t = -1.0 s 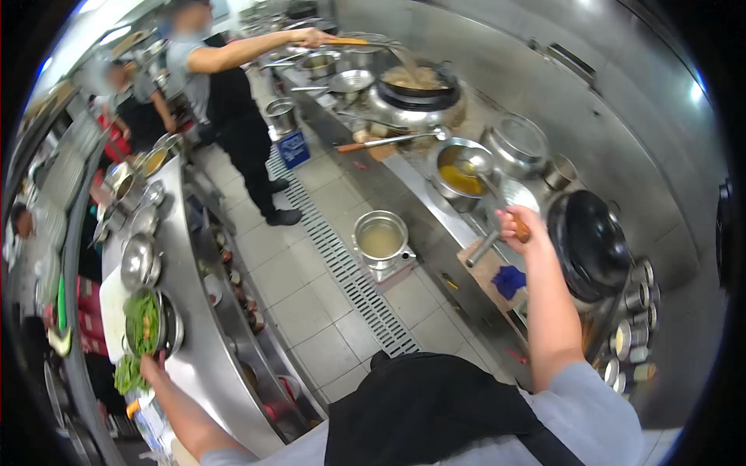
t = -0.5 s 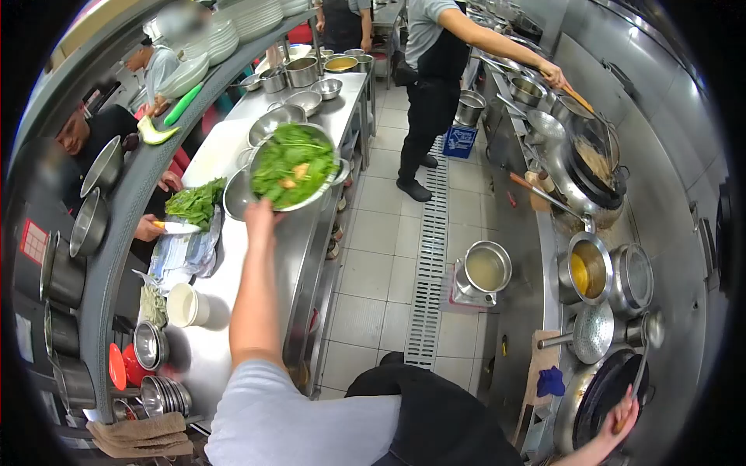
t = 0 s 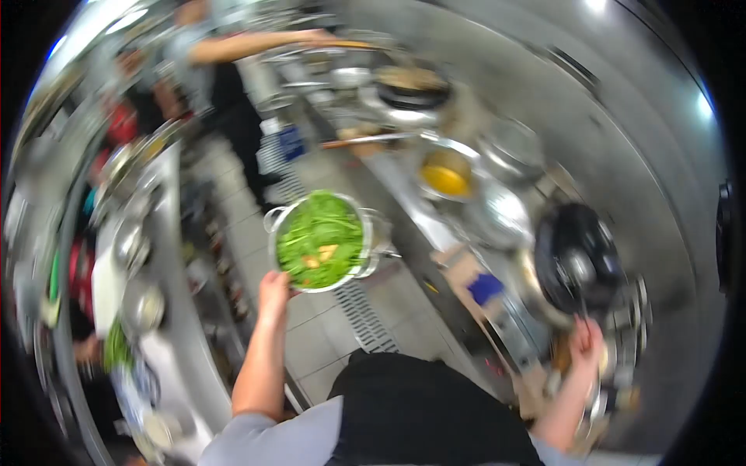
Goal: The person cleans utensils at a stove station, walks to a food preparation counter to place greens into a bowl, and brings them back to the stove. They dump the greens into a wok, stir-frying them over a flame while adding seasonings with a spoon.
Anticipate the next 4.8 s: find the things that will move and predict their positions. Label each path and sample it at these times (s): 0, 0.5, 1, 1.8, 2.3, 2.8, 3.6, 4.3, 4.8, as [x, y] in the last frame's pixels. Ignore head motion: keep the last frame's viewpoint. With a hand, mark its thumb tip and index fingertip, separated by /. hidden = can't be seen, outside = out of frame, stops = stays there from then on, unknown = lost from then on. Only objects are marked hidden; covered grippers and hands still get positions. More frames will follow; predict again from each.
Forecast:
two-handled steel colander: [321, 241] [552, 209] [638, 227] [563, 184] [318, 253] [139, 303] hidden hidden hidden
pile of leafy greens: [319, 240] [520, 195] [580, 262] [578, 271] stops
long steel ladle with wooden grip: [582, 303] [590, 307] [595, 349] [607, 300] [610, 290] [612, 278] [567, 324] stops
small metal seasoning spoon: hidden [576, 429] [576, 429] hidden hidden hidden hidden [579, 447] [569, 447]
dark blue cloth: [484, 288] [484, 288] [484, 288] [484, 288] [484, 288] [484, 288] [486, 290] [502, 304] [498, 299]
left hand: [285, 271]/[289, 268] [526, 194]/[519, 194] [628, 212]/[630, 209] [526, 190]/[525, 185] unknown
right hand: [591, 321]/[587, 320] [579, 333]/[579, 330] [579, 411]/[596, 394] [601, 342]/[609, 327] unknown

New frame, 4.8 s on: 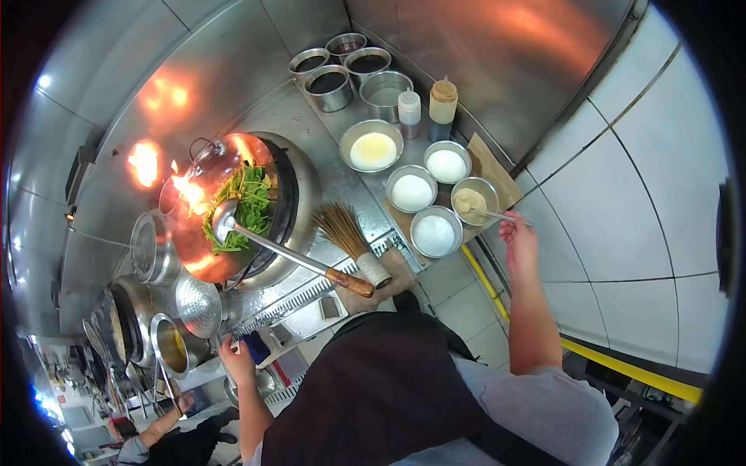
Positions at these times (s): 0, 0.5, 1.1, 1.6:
small metal seasoning spoon: [497, 216] [497, 184] [235, 167] [511, 145]
dark blue cloth: [253, 346] [252, 345] [248, 352] [232, 341]
left hand: [240, 341]/[229, 337] [255, 342]/[241, 340] [246, 354]/[243, 351] [216, 344]/[224, 324]
right hand: [516, 214]/[505, 213] [532, 184]/[520, 184] [249, 146]/[250, 149] [502, 133]/[493, 147]

